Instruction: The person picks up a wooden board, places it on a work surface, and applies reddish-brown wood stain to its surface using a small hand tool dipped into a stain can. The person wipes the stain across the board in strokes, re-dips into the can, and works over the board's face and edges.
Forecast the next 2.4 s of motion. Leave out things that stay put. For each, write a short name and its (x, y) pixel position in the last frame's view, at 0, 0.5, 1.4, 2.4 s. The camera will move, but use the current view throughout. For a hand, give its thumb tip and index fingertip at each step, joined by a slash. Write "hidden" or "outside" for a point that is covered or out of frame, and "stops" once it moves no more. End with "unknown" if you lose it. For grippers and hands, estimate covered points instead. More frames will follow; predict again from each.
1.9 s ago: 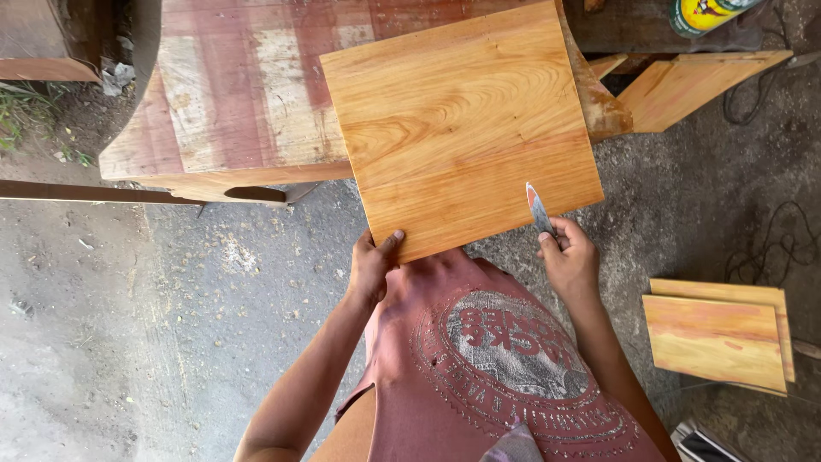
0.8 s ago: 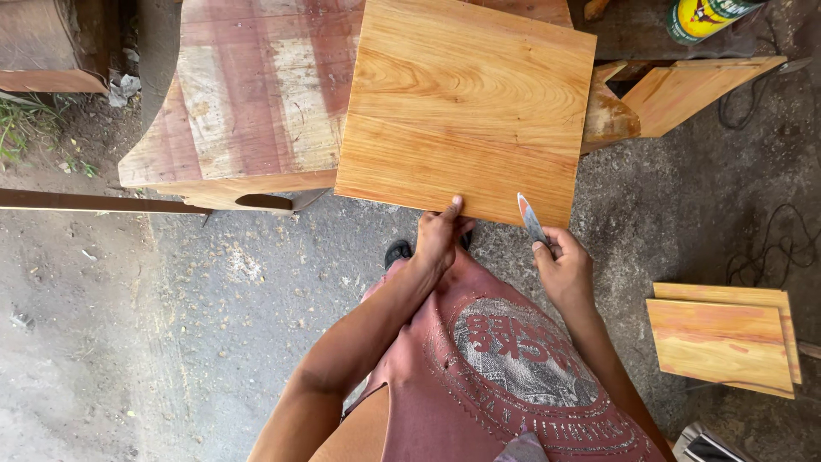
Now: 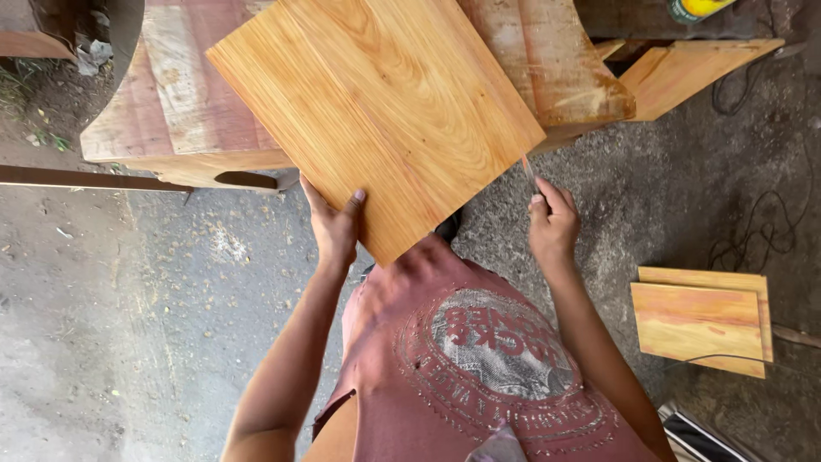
rectangular light wooden board: (378, 103) (380, 115) (396, 95) (411, 34)
small metal knife blade: (532, 180) (529, 193) (522, 218) (587, 171)
left hand: (361, 191)/(302, 168) (363, 196)/(303, 171) (343, 175)/(285, 136) outside
right hand: (536, 193)/(537, 172) (520, 243)/(513, 225) (521, 220)/(516, 205) (588, 191)/(589, 180)

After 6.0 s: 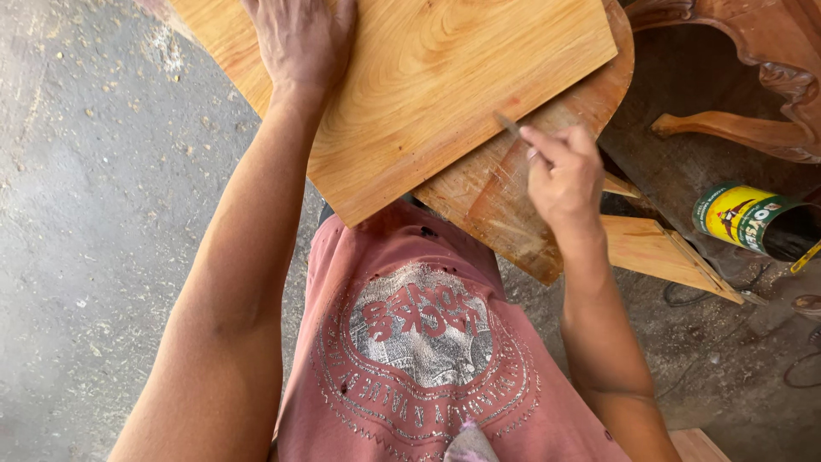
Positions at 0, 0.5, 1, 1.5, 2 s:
rectangular light wooden board: hidden hidden (389, 37) (393, 19) (389, 10)
small metal knife blade: (518, 131) (621, 88) (591, 88) (511, 116) (431, 208)
right hand: (535, 149)/(530, 127) (622, 109)/(628, 82) (604, 108)/(605, 81) (513, 150)/(511, 117) (435, 214)/(434, 199)

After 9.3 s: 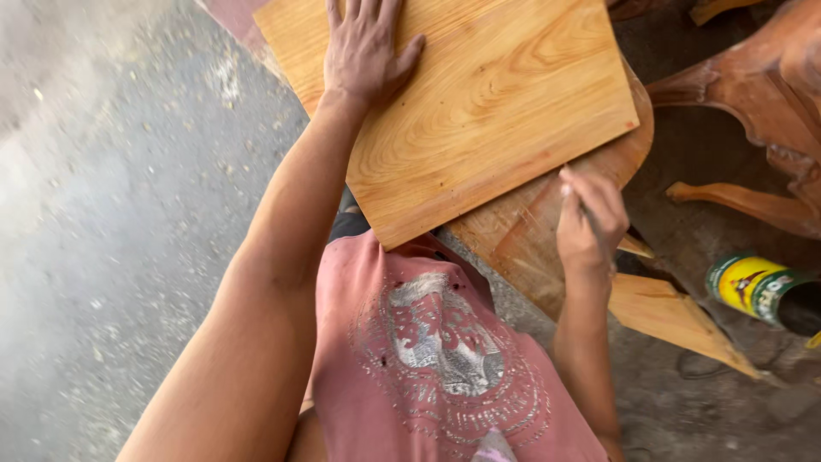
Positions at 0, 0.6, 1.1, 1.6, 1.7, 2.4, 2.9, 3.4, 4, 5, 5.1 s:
small metal knife blade: (588, 216) (567, 320) (491, 259) (514, 248) (516, 267) (444, 188) (411, 276) (399, 294) (407, 226) (418, 186) (414, 166)
small yellow can of stain: hidden hidden hidden hidden hidden hidden hidden outside (373, 70) (390, 94) (396, 104)
round metal can lid: hidden hidden hidden hidden hidden hidden hidden outside (372, 70) outside outside
left hand: (415, 39)/outside (476, 137)/(484, 84) unknown
right hand: (569, 184)/(570, 172) (562, 279)/(575, 277) (502, 253)/(502, 242) (519, 238)/(538, 224) (524, 256)/(536, 240) (435, 201)/(456, 193) (395, 281)/(407, 283) (386, 306)/(397, 308) (405, 241)/(414, 235) (413, 229)/(427, 207) (409, 210)/(425, 188)

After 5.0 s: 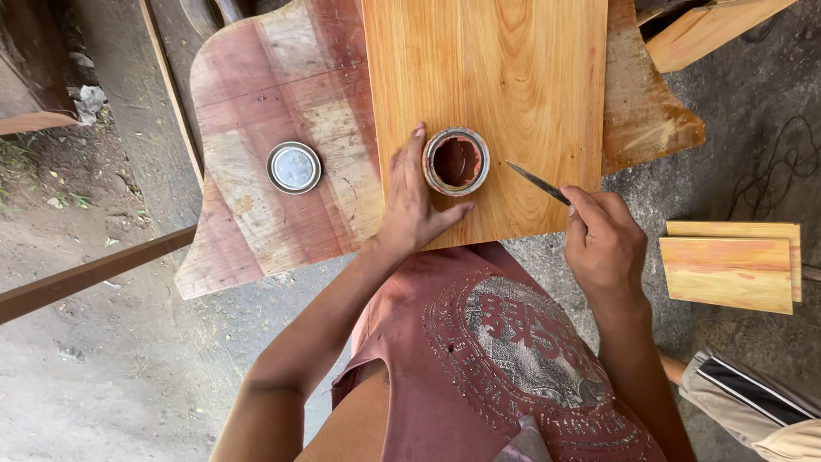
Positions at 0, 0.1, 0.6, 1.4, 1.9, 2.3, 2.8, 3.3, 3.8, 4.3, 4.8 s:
small metal knife blade: (544, 186) (542, 181) (543, 180) (513, 214) (513, 221) (509, 213) (503, 188) (506, 191) (514, 215) (519, 134) (475, 88)
small yellow can of stain: (455, 162) (464, 162) (460, 183) (475, 219) (471, 198) (466, 187) (477, 192) (464, 179) (423, 182) (317, 187) (309, 177)
left hand: (462, 200)/(417, 131) (467, 190)/(438, 128) (453, 219)/(449, 143) (459, 254)/(488, 184) (477, 222)/(485, 180) (468, 215)/(451, 155) (467, 219)/(473, 161) (462, 207)/(450, 146) (438, 205)/(395, 153) (351, 186)/(283, 188) (353, 169)/(277, 185)
right hand: (577, 210)/(570, 189) (577, 206)/(572, 184) (587, 197)/(567, 177) (542, 238)/(541, 221) (533, 231)/(530, 225) (545, 236)/(516, 211) (525, 204)/(514, 184) (529, 198)/(530, 188) (532, 219)/(531, 208) (539, 141)/(531, 126) (498, 96)/(483, 84)

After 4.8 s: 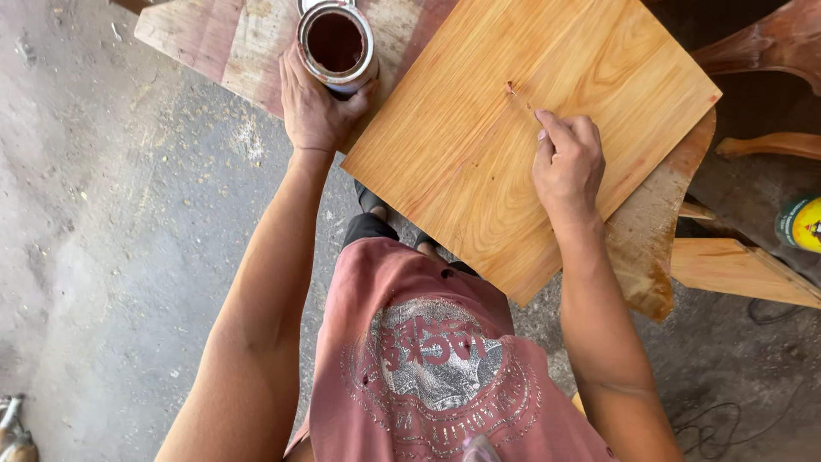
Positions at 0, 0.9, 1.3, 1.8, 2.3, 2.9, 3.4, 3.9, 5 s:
small metal knife blade: (530, 109) (540, 89) (513, 117) (564, 61) (527, 127) (543, 109) (552, 96) outside (496, 90)
right hand: (541, 133)/(538, 112) (545, 119)/(539, 101) (543, 117)/(532, 102) (565, 93)/(556, 74) (555, 125)/(546, 107) (574, 111)/(563, 95) (571, 106)/(560, 88) (634, 14)/outside (506, 110)/(499, 90)

